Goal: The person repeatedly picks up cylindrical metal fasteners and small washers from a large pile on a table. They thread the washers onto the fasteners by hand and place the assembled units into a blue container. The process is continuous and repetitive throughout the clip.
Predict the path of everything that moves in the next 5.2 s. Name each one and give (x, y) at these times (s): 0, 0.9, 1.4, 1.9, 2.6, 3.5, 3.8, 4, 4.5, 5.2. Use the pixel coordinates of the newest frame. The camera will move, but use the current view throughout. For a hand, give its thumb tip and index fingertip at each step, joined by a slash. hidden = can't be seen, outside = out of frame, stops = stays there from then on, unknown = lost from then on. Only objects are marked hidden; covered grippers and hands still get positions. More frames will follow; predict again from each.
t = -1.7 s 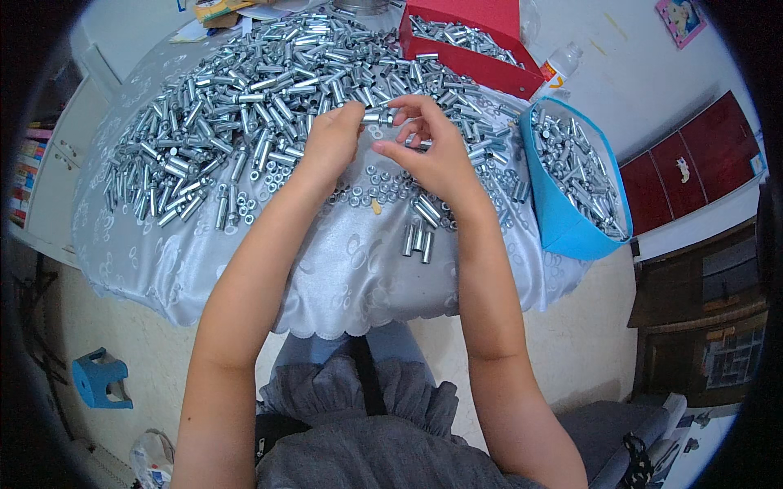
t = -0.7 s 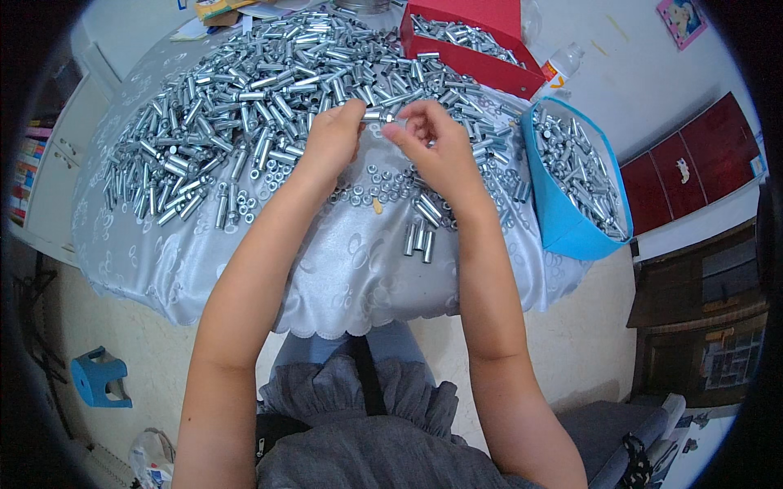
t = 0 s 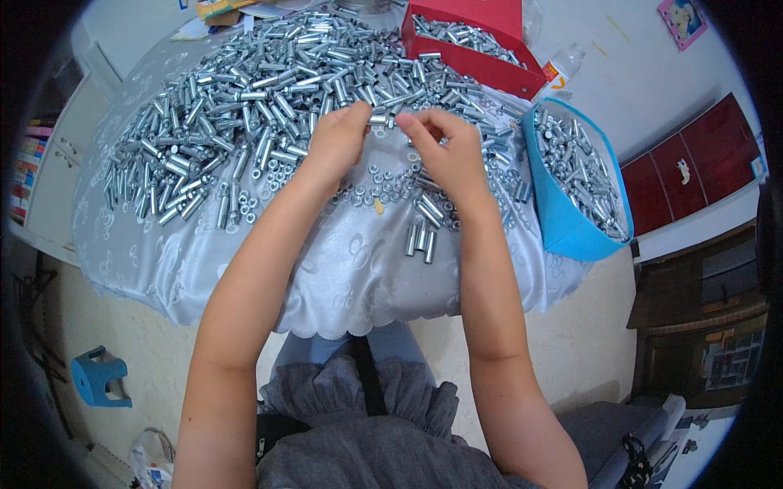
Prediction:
silver expansion bolt: hidden hidden hidden hidden hidden hidden hidden hidden (397, 120) (372, 137)
thin threaded bolt: hidden hidden hidden hidden (422, 142) (420, 145) (430, 127) (437, 120) hidden hidden
left hand: (366, 107)/(369, 132) (390, 105)/(380, 129) (419, 239)/(397, 241) (349, 79)/(353, 96) (367, 121)/(369, 104) (386, 143)/(378, 113) (380, 141)/(378, 127) (385, 115)/(387, 96) (391, 122)/(393, 114) (385, 137)/(380, 133)
right hand: (395, 138)/(406, 117) (410, 109)/(414, 146) (496, 98)/(490, 113) (454, 100)/(454, 111) (419, 144)/(425, 131) (414, 148)/(418, 139) (420, 132)/(423, 121) (424, 123)/(426, 114) (416, 119)/(417, 112) (419, 115)/(417, 112)

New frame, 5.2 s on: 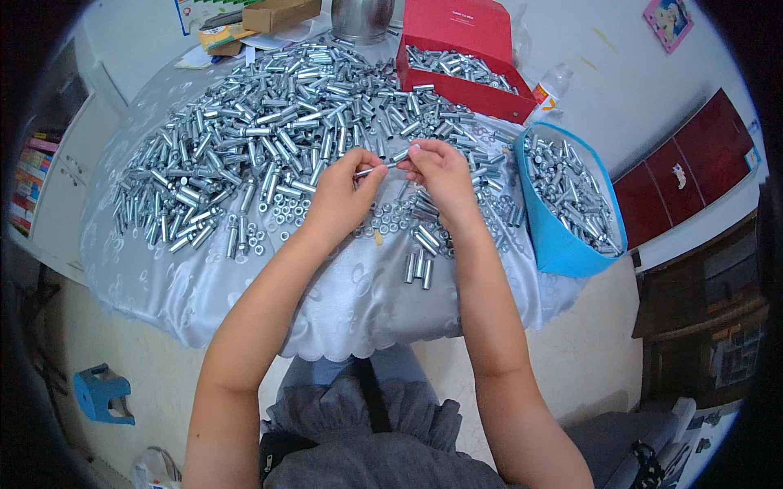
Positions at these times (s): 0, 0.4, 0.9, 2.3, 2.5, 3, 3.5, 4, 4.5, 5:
silver expansion bolt: (369, 171) (355, 160) (365, 164) (367, 167) (368, 168) stops
silver metal sleeve: (400, 156) (404, 147) (381, 166) hidden hidden hidden hidden hidden hidden hidden
small flat washer: hidden hidden hidden hidden hidden hidden hidden (406, 182) (389, 162) (383, 161)
left hand: (381, 171)/(376, 167) (374, 155)/(370, 160) (374, 156)/(365, 162) (370, 151)/(374, 167) (372, 153)/(376, 167) (378, 157)/(381, 172) (380, 160)/(381, 173) (383, 162)/(383, 176) (378, 162)/(382, 172) (373, 155)/(375, 165)
right hand: (413, 148)/(411, 145) (417, 145)/(415, 144) (388, 164)/(389, 160) (417, 184)/(420, 177) (415, 192)/(418, 184) (413, 199)/(415, 188) (404, 199)/(416, 195) (407, 186)/(418, 189) (394, 158)/(390, 168) (384, 169)/(388, 166)

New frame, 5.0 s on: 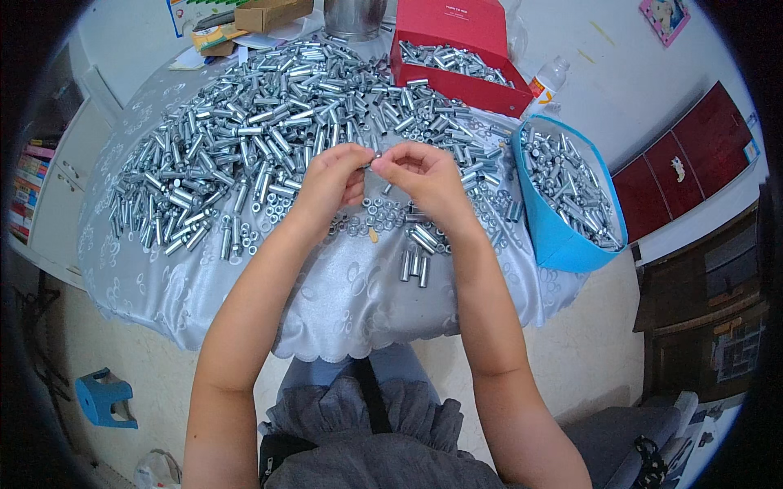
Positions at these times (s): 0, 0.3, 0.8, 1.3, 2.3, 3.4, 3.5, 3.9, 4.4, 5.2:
left hand: (367, 151)/(369, 162) (367, 153)/(369, 164) (365, 155)/(364, 171) (370, 154)/(374, 173) (376, 163)/(383, 176) (371, 158)/(378, 171) (373, 159)/(380, 172) (374, 157)/(377, 170) (370, 148)/(368, 168) (357, 147)/(361, 165)
right hand: (379, 165)/(382, 162) (377, 169)/(383, 160) (376, 175)/(377, 163) (415, 166)/(419, 163) (409, 165)/(412, 157) (390, 154)/(386, 149) (389, 157)/(384, 151) (386, 158)/(381, 155) (376, 164)/(374, 157) (375, 204)/(378, 190)

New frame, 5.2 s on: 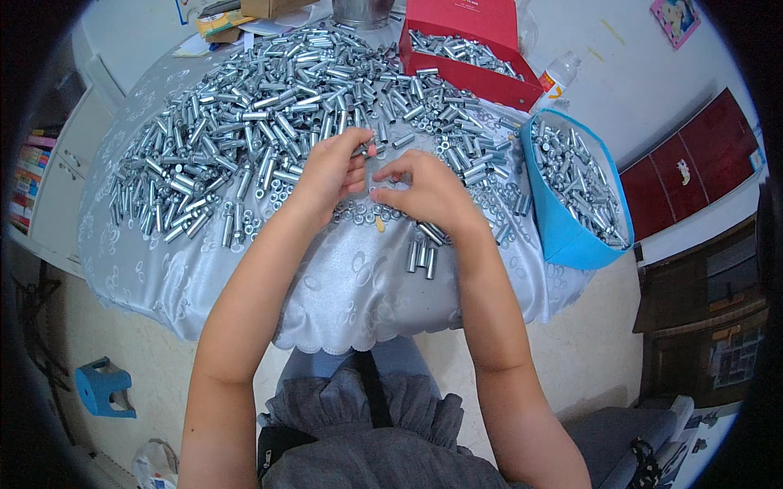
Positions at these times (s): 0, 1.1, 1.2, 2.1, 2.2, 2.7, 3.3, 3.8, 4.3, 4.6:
small hex nut: (373, 189) (382, 144) (382, 143) (380, 149) (380, 150) (383, 152) stops
right hand: (382, 193)/(385, 179) (386, 151)/(383, 140) (386, 151)/(383, 141) (388, 158)/(379, 142) (388, 158)/(379, 142) (389, 152)/(386, 157) (384, 170)/(385, 144) (384, 159)/(390, 148) (386, 164)/(393, 157) (381, 167)/(388, 151)

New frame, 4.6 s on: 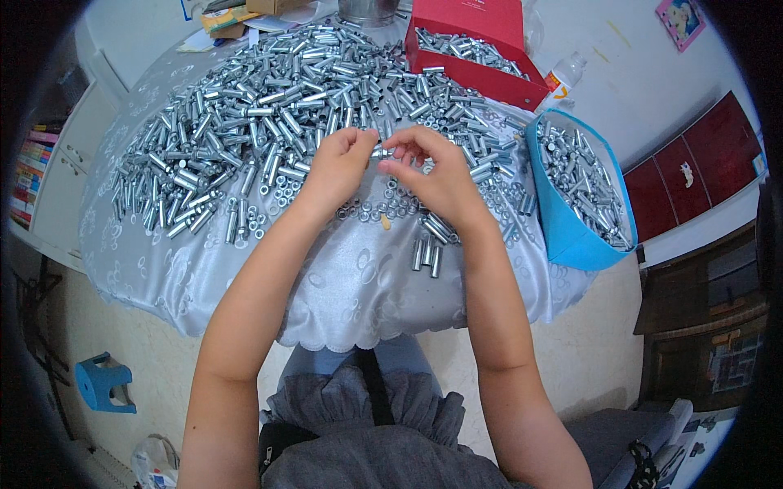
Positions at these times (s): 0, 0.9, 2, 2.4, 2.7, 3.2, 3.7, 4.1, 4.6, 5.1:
silver expansion bolt: (378, 153) (383, 161) (389, 162) (339, 56) hidden hidden hidden hidden hidden hidden
thin threaded bolt: (401, 170) (401, 170) (401, 170) (401, 170) (401, 170) (401, 166) (401, 161) (375, 146) (382, 136) (384, 131)
left hand: (374, 131)/(374, 157) (391, 139)/(384, 146) (412, 172)/(389, 187) (315, 85)/(343, 107) (304, 89)/(323, 111) (401, 180)/(401, 166) (391, 178)/(385, 162) (378, 146)/(371, 137) (369, 127)/(363, 123) (368, 127)/(360, 122)
right hand: (387, 164)/(394, 148) (395, 144)/(393, 174) (439, 116)/(434, 144) (484, 110)/(479, 131) (476, 111)/(472, 132) (413, 152)/(406, 133) (416, 159)/(411, 147) (406, 153)/(405, 143) (401, 147)/(402, 137) (402, 145)/(408, 125)

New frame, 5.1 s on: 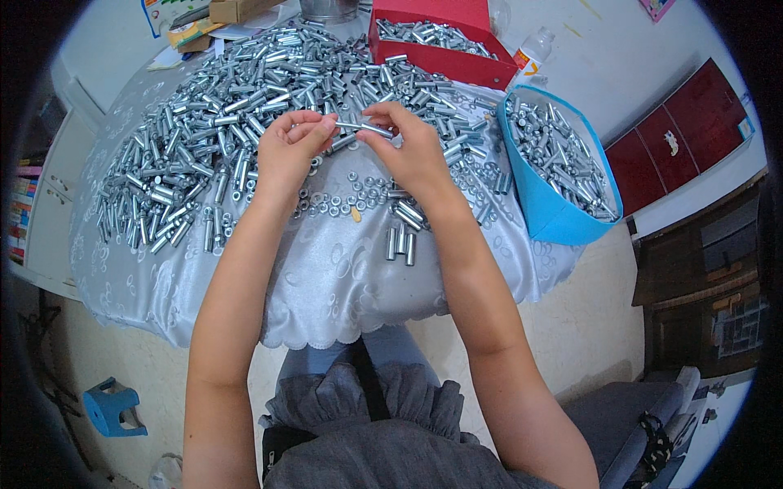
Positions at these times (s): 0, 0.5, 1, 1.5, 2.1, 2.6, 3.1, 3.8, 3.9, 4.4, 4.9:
thin threaded bolt: (346, 125) (352, 136) (333, 128) (330, 134) hidden hidden (342, 135) (324, 126) (320, 124) (329, 127) (335, 132)
silver metal sleeve: (377, 131) (369, 139) (347, 129) (334, 134) hidden hidden (345, 136) (324, 126) (320, 124) (329, 127) (335, 132)
left hand: (330, 122)/(323, 119) (349, 133)/(346, 129) (329, 117)/(328, 125) (327, 116)/(327, 151) (324, 116)/(322, 156) (328, 116)/(320, 152) (340, 117)/(326, 154) (326, 108)/(306, 148) (320, 107)/(300, 149) (330, 113)/(308, 152) (336, 116)/(312, 154)
right hand: (365, 136)/(370, 116) (360, 144)/(361, 117) (362, 136)/(368, 128) (366, 123)/(371, 119) (397, 164)/(408, 157) (370, 132)/(371, 125) (366, 131)/(365, 127) (388, 129)/(392, 126) (396, 144)/(400, 135) (389, 154)/(393, 148) (389, 148)/(391, 144)

